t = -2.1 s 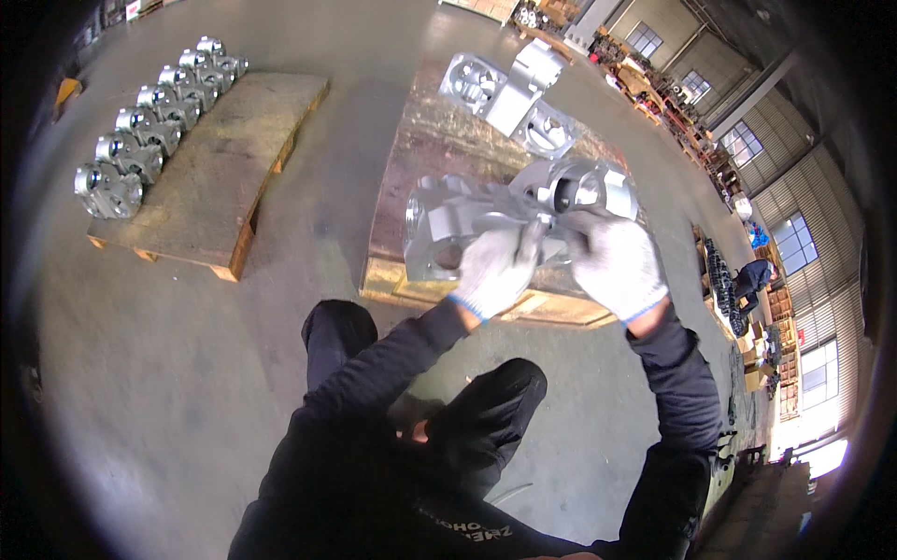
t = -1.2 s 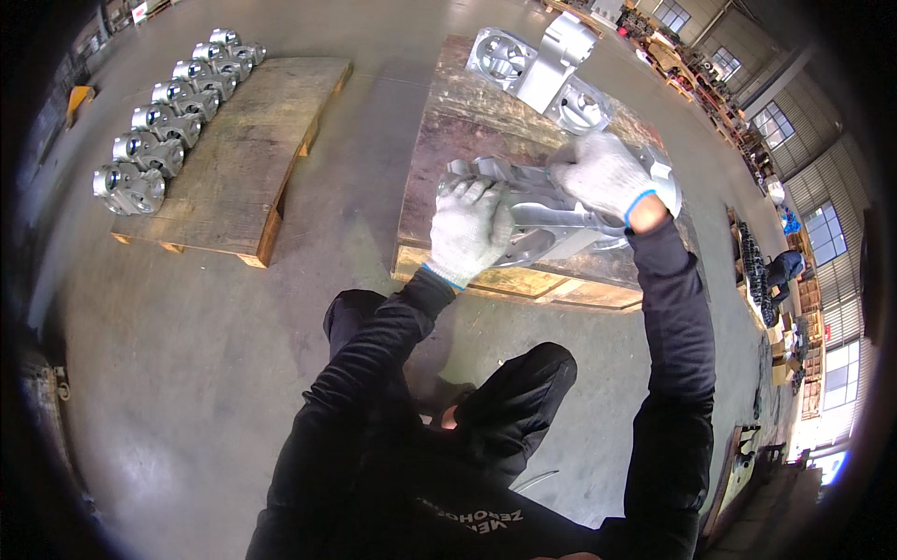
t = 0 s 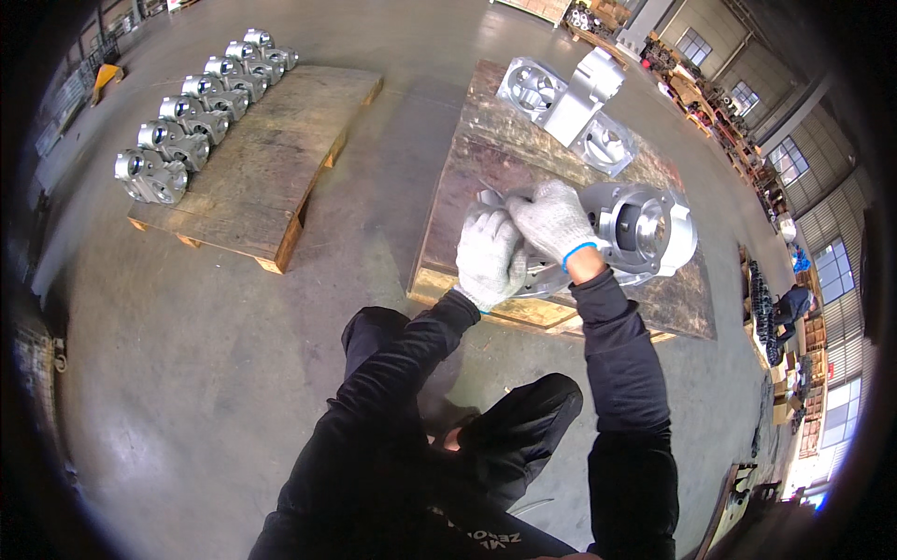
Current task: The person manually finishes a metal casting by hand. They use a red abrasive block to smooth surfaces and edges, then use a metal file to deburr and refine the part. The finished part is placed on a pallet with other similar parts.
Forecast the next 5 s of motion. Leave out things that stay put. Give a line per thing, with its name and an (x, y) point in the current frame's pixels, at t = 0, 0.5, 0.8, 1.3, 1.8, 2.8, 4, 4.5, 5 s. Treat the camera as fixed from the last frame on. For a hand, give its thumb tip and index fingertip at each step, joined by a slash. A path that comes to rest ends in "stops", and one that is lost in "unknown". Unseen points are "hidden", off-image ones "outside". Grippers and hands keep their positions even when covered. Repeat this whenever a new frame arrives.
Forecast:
metal hand file with teal and dark handle: (502, 196) (521, 199) (509, 197) (482, 196) (518, 181) (503, 182) (485, 198) (503, 220) (470, 233)
left hand: (522, 247)/(518, 228) (522, 256)/(514, 232) (494, 271)/(471, 236) (488, 268)/(474, 240) (488, 245)/(471, 217) (486, 247)/(471, 214) (484, 244)/(469, 219) (481, 242)/(462, 218) (458, 288)/(451, 272)
right hand: (523, 197)/(528, 204) (511, 207)/(508, 203) (509, 205)/(510, 202) (495, 198)/(498, 190) (526, 191)/(521, 183) (541, 194)/(528, 192) (537, 213)/(526, 212) (551, 247)/(541, 243) (503, 266)/(490, 252)

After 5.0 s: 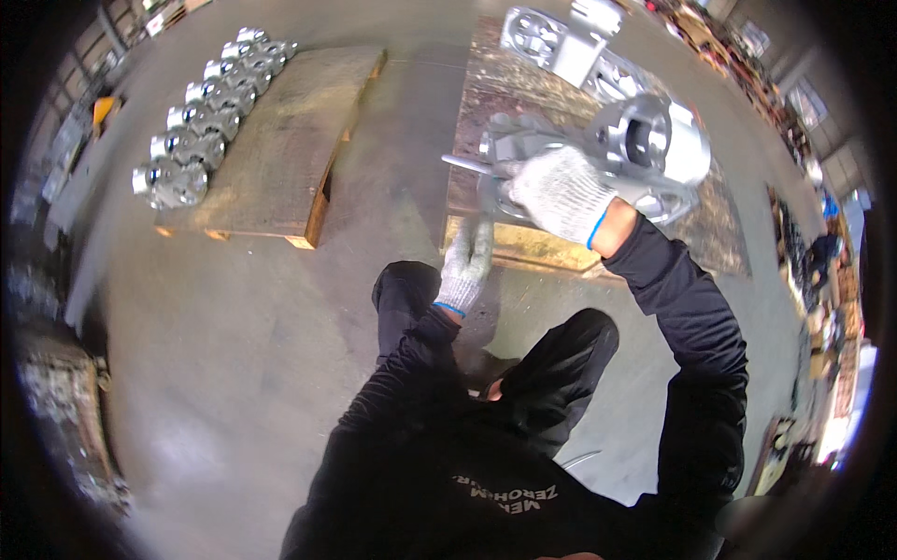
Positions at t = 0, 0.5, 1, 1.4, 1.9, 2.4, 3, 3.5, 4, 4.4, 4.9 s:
metal hand file with teal and dark handle: (485, 168) (526, 288) (523, 277) (525, 270) (536, 277) (550, 257) (564, 240) (555, 218) (562, 216) (568, 215) (571, 214)
left hand: (485, 230)/(476, 218) (512, 240)/(518, 249) (501, 218)/(504, 232) (520, 219)/(522, 237) (533, 233)/(536, 251) (546, 216)/(544, 230) (537, 201)/(547, 220) (529, 192)/(538, 212) (537, 197)/(556, 217) (537, 194)/(556, 214) (544, 199)/(564, 218)
right hand: (522, 197)/(507, 185) (549, 317)/(528, 306) (547, 288)/(528, 287) (543, 291)/(532, 281) (543, 306)/(548, 288) (552, 294)/(549, 281) (583, 270)/(581, 243) (582, 242)/(581, 225) (598, 236)/(590, 216) (603, 230)/(592, 211) (612, 236)/(593, 215)

